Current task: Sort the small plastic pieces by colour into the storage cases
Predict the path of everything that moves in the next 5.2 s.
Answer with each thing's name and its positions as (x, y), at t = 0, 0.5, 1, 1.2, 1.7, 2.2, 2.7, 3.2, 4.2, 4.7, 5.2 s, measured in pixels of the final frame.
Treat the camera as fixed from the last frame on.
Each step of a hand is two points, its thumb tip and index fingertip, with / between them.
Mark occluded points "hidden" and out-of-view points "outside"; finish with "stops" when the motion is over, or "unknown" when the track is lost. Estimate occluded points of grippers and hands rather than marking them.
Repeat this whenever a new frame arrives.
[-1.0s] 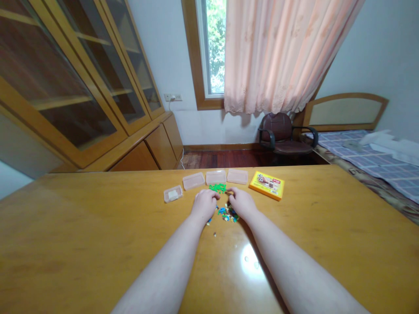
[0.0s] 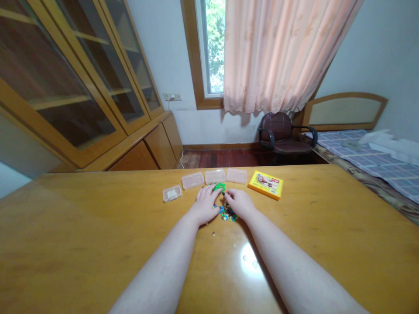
left hand: (217, 207)/(222, 189) (212, 196)/(217, 186) (215, 202)/(220, 206) (215, 202)/(216, 206) (211, 198)/(216, 202) (216, 203)/(222, 210) (217, 203)/(225, 211) (215, 203)/(222, 211) (215, 203)/(221, 210) (216, 201)/(222, 206) (214, 200)/(222, 202)
right hand: (225, 194)/(225, 200) (221, 199)/(222, 207) (222, 196)/(224, 206) (217, 204)/(222, 213) (220, 198)/(221, 202) (222, 195)/(225, 203) (223, 194)/(225, 203) (223, 194)/(225, 203) (222, 194)/(225, 204) (223, 194)/(224, 204) (224, 192)/(224, 200)

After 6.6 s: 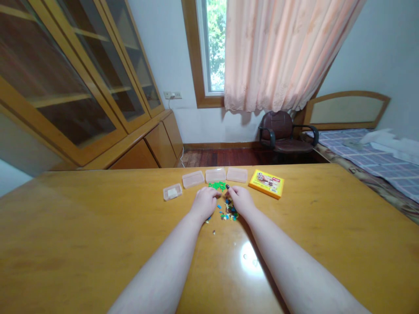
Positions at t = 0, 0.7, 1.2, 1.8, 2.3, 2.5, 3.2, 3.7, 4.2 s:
left hand: (214, 197)/(222, 197) (219, 206)/(220, 217) (217, 204)/(223, 213) (217, 203)/(225, 208) (220, 210)/(228, 203) (222, 207)/(227, 194) (225, 205)/(224, 206) (220, 200)/(220, 204) (223, 203)/(223, 205)

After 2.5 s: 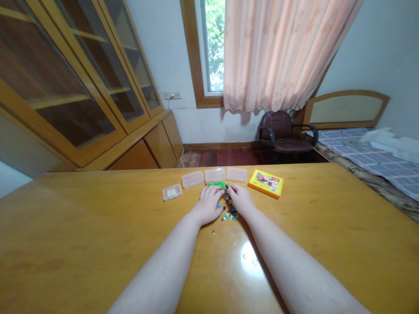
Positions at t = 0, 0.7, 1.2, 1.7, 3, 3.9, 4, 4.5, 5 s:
left hand: (222, 207)/(227, 194) (225, 205)/(224, 206) (220, 200)/(219, 204) (223, 203)/(222, 205) (214, 191)/(213, 201) (212, 194)/(217, 192) (214, 197)/(219, 200) (217, 200)/(225, 196) (225, 207)/(233, 209)
right hand: (228, 187)/(227, 195) (229, 187)/(226, 194) (232, 184)/(228, 192) (231, 188)/(230, 196) (221, 206)/(223, 215) (230, 189)/(228, 196) (234, 186)/(229, 191) (237, 184)/(232, 191) (238, 183)/(233, 190)

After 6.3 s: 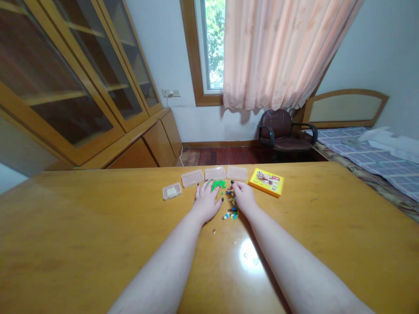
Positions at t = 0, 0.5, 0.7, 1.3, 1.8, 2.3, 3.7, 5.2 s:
left hand: (222, 199)/(219, 186) (219, 198)/(219, 188) (215, 196)/(219, 193) (221, 201)/(229, 197) (221, 200)/(229, 201) (231, 210)/(238, 203) (224, 205)/(232, 207) (217, 198)/(224, 193)
right hand: (233, 184)/(228, 191) (224, 192)/(225, 199) (226, 193)/(223, 194) (237, 183)/(231, 182) (235, 180)/(229, 184) (244, 176)/(237, 182) (240, 178)/(235, 183) (238, 179)/(232, 183)

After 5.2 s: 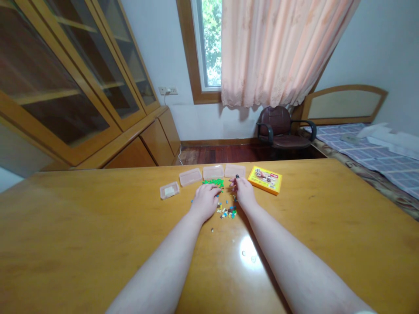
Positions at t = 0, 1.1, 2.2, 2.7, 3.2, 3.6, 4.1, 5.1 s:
left hand: (215, 197)/(222, 191) (212, 194)/(216, 197) (209, 193)/(209, 184) (206, 190)/(207, 181) (207, 192)/(210, 184) (207, 193)/(211, 185) (208, 193)/(208, 181) (223, 203)/(231, 208)
right hand: (236, 177)/(230, 181) (224, 189)/(222, 194) (221, 191)/(220, 186) (222, 191)/(222, 180) (222, 195)/(217, 187) (222, 193)/(220, 185) (222, 193)/(221, 183) (233, 177)/(229, 181)

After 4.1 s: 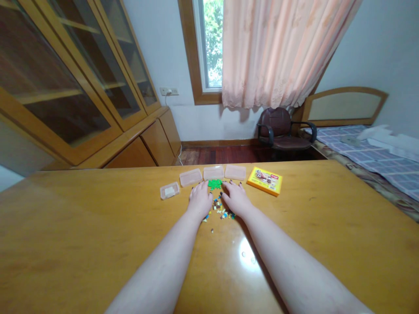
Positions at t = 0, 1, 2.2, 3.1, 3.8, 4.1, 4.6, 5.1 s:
left hand: (208, 193)/(208, 182) (222, 204)/(230, 209) (213, 195)/(219, 190) (220, 198)/(221, 189) (220, 197)/(219, 188) (217, 194)/(219, 187) (214, 196)/(221, 192) (222, 201)/(231, 200)
right hand: (222, 194)/(221, 184) (233, 178)/(229, 181) (233, 179)/(229, 183) (232, 179)/(229, 183) (232, 179)/(229, 183) (232, 179)/(229, 183) (233, 179)/(229, 183) (236, 177)/(231, 181)

